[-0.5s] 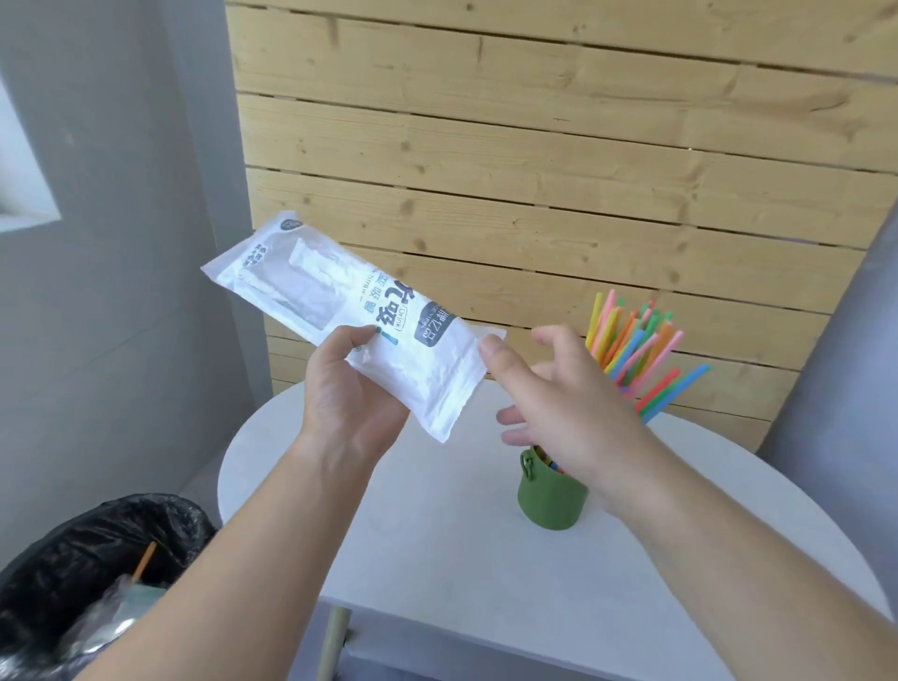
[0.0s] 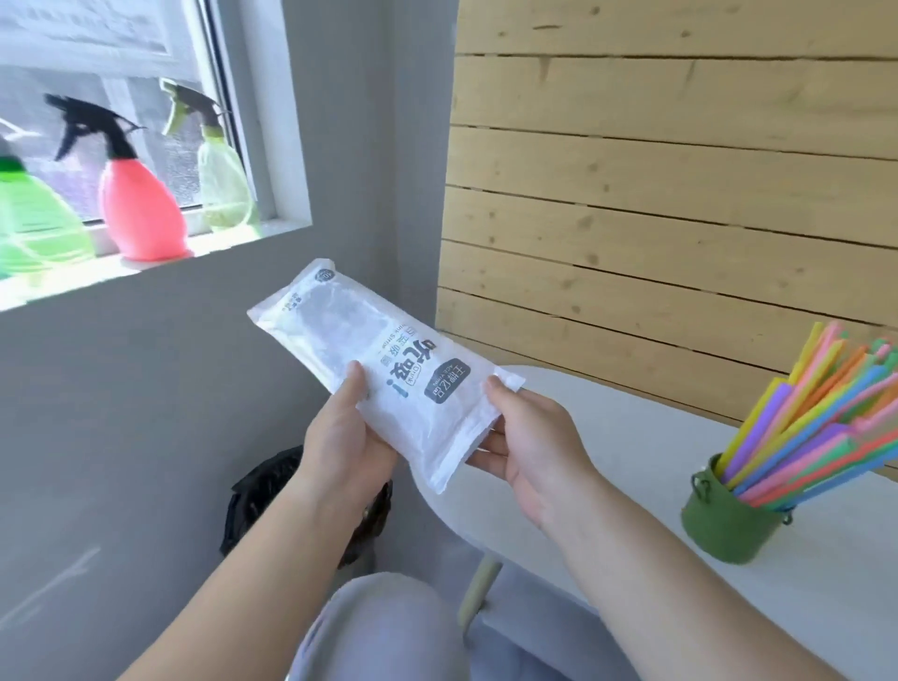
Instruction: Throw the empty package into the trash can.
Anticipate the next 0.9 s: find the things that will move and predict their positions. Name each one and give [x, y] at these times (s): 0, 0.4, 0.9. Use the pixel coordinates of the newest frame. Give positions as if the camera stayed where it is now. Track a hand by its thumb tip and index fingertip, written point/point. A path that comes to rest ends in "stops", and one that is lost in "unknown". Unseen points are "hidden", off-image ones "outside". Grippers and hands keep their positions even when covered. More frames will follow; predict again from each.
empty white plastic package: [389, 368] [321, 476] [327, 521]
left hand: [359, 365]/[405, 359] [289, 473]/[312, 488] [300, 502]/[294, 506]
right hand: [487, 389]/[467, 395] [381, 443]/[375, 456] [365, 452]/[370, 477]

